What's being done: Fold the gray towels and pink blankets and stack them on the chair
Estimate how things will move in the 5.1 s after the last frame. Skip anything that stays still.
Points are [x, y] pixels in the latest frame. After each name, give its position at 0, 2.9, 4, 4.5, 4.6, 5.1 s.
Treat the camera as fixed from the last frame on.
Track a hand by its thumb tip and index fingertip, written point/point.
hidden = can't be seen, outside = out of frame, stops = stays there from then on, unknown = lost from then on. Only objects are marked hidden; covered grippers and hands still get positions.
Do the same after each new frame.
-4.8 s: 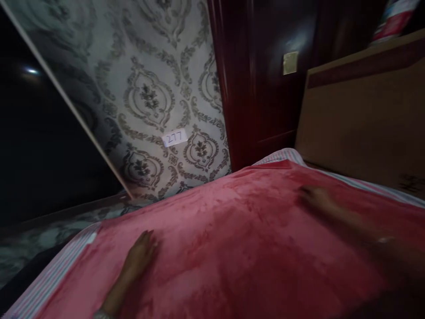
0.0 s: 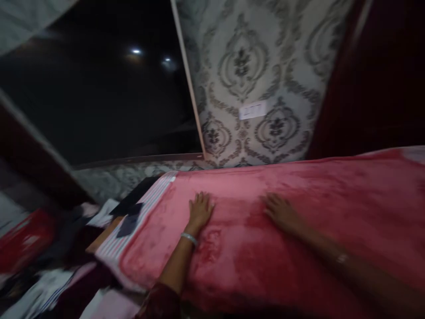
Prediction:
left hand: [209, 205]/[206, 196] [281, 198]/[281, 189] [240, 236]/[236, 217] [160, 242]/[155, 232] [155, 241]/[150, 233] [170, 224]/[171, 221]
right hand: [267, 210]/[261, 200] outside unknown

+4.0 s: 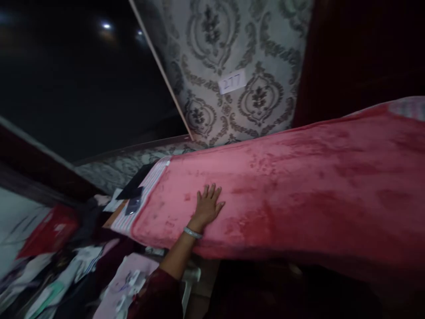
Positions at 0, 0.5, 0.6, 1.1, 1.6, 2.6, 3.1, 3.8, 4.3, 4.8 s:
pink fleece blanket: [292, 191] [292, 191] [292, 191] [292, 191] [292, 191] [279, 196] [269, 200] [264, 201] [265, 203] [271, 198]
left hand: [222, 203]/[220, 189] [158, 217]/[153, 210] [153, 216]/[149, 211] [164, 202]/[165, 200] [157, 205]/[154, 202] [145, 197]/[148, 193] [133, 185]/[135, 185] [129, 180]/[128, 181] [130, 181]/[130, 182] [124, 182]/[128, 181]

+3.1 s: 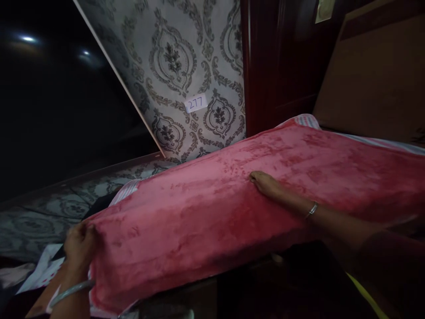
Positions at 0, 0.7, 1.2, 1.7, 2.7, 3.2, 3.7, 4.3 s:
pink fleece blanket: [246, 204] [246, 203] [246, 204] [248, 200] [246, 150] [247, 132] [238, 174] [221, 184]
left hand: [93, 225]/[96, 226] [89, 219]/[86, 221] [90, 219]/[90, 221] [80, 223]/[86, 221] [23, 169]/[23, 166] outside [47, 170]/[47, 168] [123, 190]/[124, 190]
right hand: [252, 180]/[249, 183] [248, 190]/[245, 189] [252, 186]/[249, 188] [256, 169]/[251, 171] unknown

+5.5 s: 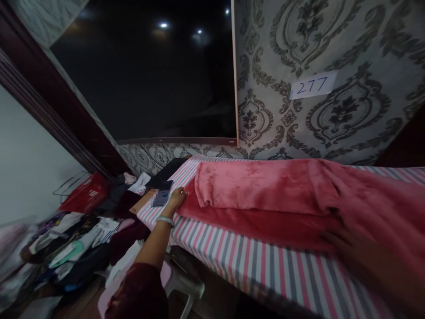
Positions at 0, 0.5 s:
pink fleece blanket: [315, 204] [321, 223]
left hand: [186, 191]/[185, 192] [176, 198]/[175, 199]
right hand: [340, 248]/[315, 236] [331, 277]/[311, 261]

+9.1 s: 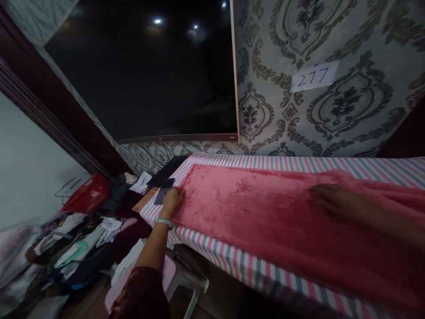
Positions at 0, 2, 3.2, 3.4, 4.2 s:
pink fleece blanket: [312, 222] [275, 210] [229, 207] [225, 208] [256, 208]
left hand: [183, 191]/[179, 193] [183, 186]/[183, 187] [162, 210]/[167, 210] stops
right hand: [313, 195]/[309, 195] [284, 172]/[289, 177] [210, 168]/[214, 170] [205, 169]/[208, 171] [259, 171]/[261, 173]

